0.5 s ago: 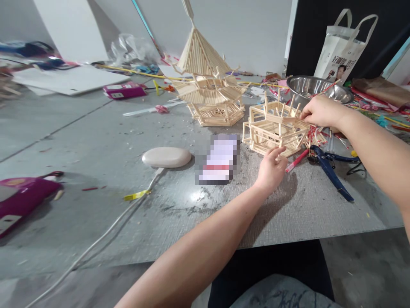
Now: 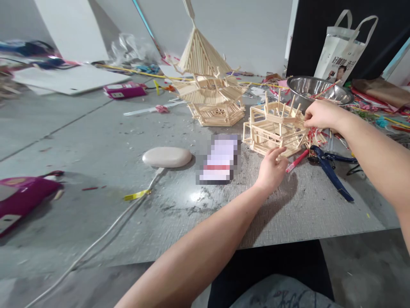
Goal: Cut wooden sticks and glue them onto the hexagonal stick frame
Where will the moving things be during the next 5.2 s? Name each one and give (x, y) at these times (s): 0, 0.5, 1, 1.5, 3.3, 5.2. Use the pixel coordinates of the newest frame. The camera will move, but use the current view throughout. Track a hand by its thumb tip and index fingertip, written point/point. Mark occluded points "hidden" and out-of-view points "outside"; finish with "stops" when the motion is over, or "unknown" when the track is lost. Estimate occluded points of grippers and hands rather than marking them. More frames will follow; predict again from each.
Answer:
dark blue cutting pliers: (327, 163) (327, 163) (327, 163) (327, 163) (327, 163) (332, 154)
right hand: (305, 125)/(306, 125) (307, 124)/(306, 125) (304, 121)/(306, 122) (313, 125)/(309, 126) (291, 131)/(292, 123) (326, 158)/(328, 156)

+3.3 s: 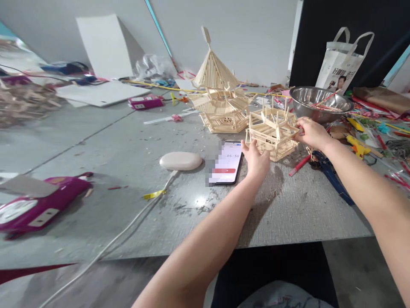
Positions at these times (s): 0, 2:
dark blue cutting pliers: (327, 167) (332, 158)
right hand: (293, 137)/(294, 129) (327, 163)/(330, 160)

